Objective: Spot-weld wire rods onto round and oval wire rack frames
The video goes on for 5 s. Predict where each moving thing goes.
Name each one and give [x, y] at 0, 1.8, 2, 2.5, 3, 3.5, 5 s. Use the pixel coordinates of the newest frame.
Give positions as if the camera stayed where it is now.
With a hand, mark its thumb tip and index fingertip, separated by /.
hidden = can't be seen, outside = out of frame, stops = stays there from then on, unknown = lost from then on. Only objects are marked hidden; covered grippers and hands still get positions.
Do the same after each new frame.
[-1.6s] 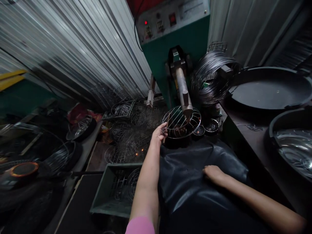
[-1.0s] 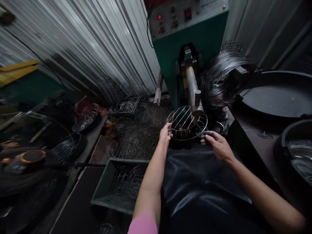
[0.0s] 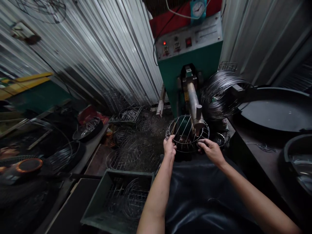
round wire rack: [188, 133] [190, 134] [194, 137] [190, 145] [194, 147] [197, 147] [198, 148]
left hand: [174, 134]/[170, 138] [194, 130]/[189, 127] [194, 135]/[190, 134] [188, 149]/[182, 138] [194, 151]/[187, 139] [197, 150]/[190, 139] [196, 145]/[191, 141]
right hand: [198, 142]/[197, 143] [225, 167]/[223, 164] [224, 167]/[222, 164] [219, 159]/[218, 157] [203, 148]/[203, 149] [205, 147]/[204, 149] [202, 143]/[201, 142]

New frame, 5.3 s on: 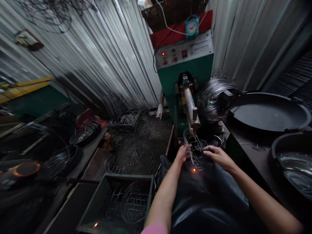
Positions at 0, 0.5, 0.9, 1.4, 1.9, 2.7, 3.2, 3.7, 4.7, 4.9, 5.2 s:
round wire rack: [195, 149] [196, 147] [195, 146] [196, 148] [197, 150] [190, 147] [189, 149] [188, 149] [184, 146] [186, 150] [186, 149]
metal hand file with dark handle: hidden hidden hidden hidden hidden outside outside [252, 193] [228, 163] [219, 168] [227, 165]
left hand: [191, 145]/[190, 147] [191, 142]/[192, 145] [189, 141]/[192, 145] [195, 155]/[188, 143] [198, 154]/[192, 146] [192, 154]/[187, 148] [191, 155]/[185, 150] [188, 156]/[188, 153] stops
right hand: [203, 152]/[203, 152] [201, 146]/[199, 146] [199, 144]/[198, 145] [205, 156]/[204, 157] [204, 147]/[202, 147] outside unknown

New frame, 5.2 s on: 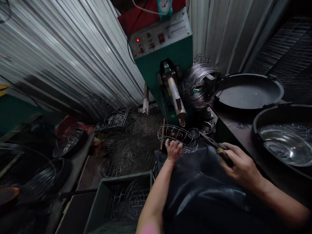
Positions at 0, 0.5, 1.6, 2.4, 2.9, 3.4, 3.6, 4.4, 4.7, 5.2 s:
round wire rack: [178, 138] [179, 138] [179, 141] [184, 138] [187, 135] [186, 134] [186, 133] [187, 133] [187, 135] [187, 137]
metal hand file with dark handle: [216, 147] [220, 148] [208, 154] hidden hidden hidden hidden hidden hidden hidden
left hand: [179, 146]/[182, 144] [180, 144]/[179, 141] [182, 149]/[184, 147] [182, 143]/[178, 135] [185, 140]/[180, 129] [186, 139]/[181, 127] [186, 137]/[181, 127] [187, 138]/[182, 132] stops
right hand: [220, 157]/[216, 152] [222, 158]/[217, 157] [210, 161]/[213, 166] unknown

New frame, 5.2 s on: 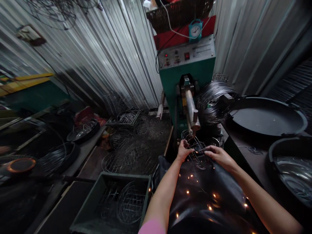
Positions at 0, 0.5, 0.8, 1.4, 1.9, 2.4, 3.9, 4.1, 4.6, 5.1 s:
left hand: [195, 149]/[187, 142] [193, 146]/[186, 140] [193, 147]/[187, 140] [190, 144]/[187, 140] [190, 145]/[189, 142] [191, 149]/[190, 148] [190, 147]/[189, 147] stops
right hand: [203, 150]/[202, 150] [202, 147]/[201, 147] [203, 150]/[202, 152] [199, 142]/[197, 142] [199, 144]/[200, 147] [202, 151]/[201, 151] [204, 150]/[203, 149] [203, 149]/[202, 151] [201, 148]/[201, 151] [201, 151]/[201, 153]

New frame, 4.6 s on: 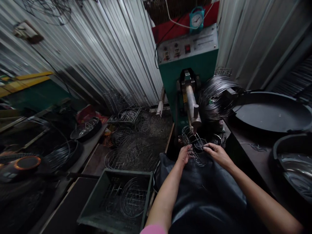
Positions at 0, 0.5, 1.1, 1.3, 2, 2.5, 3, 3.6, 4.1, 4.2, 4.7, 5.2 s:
left hand: [191, 145]/[191, 147] [190, 144]/[191, 146] [193, 156]/[188, 144] [197, 156]/[195, 147] [195, 151]/[192, 143] [193, 149]/[189, 139] [196, 151]/[189, 140] [196, 151]/[191, 143] [194, 148]/[188, 142] [194, 148]/[188, 142] [194, 149]/[188, 143] [197, 148]/[190, 143]
right hand: [203, 147]/[203, 150] [203, 150]/[203, 152] [205, 156]/[204, 157] [207, 155]/[206, 157] [203, 146]/[202, 146] [203, 147]/[201, 147] [205, 152]/[204, 152] [206, 151]/[205, 151] [200, 141]/[200, 142] [200, 140]/[200, 142] [200, 138]/[198, 140] [203, 145]/[203, 147]

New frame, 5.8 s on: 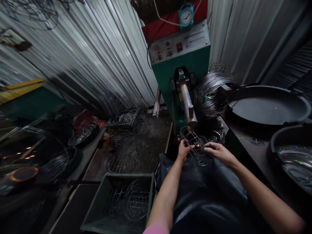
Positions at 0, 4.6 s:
left hand: [194, 145]/[188, 142] [144, 170]/[142, 173]

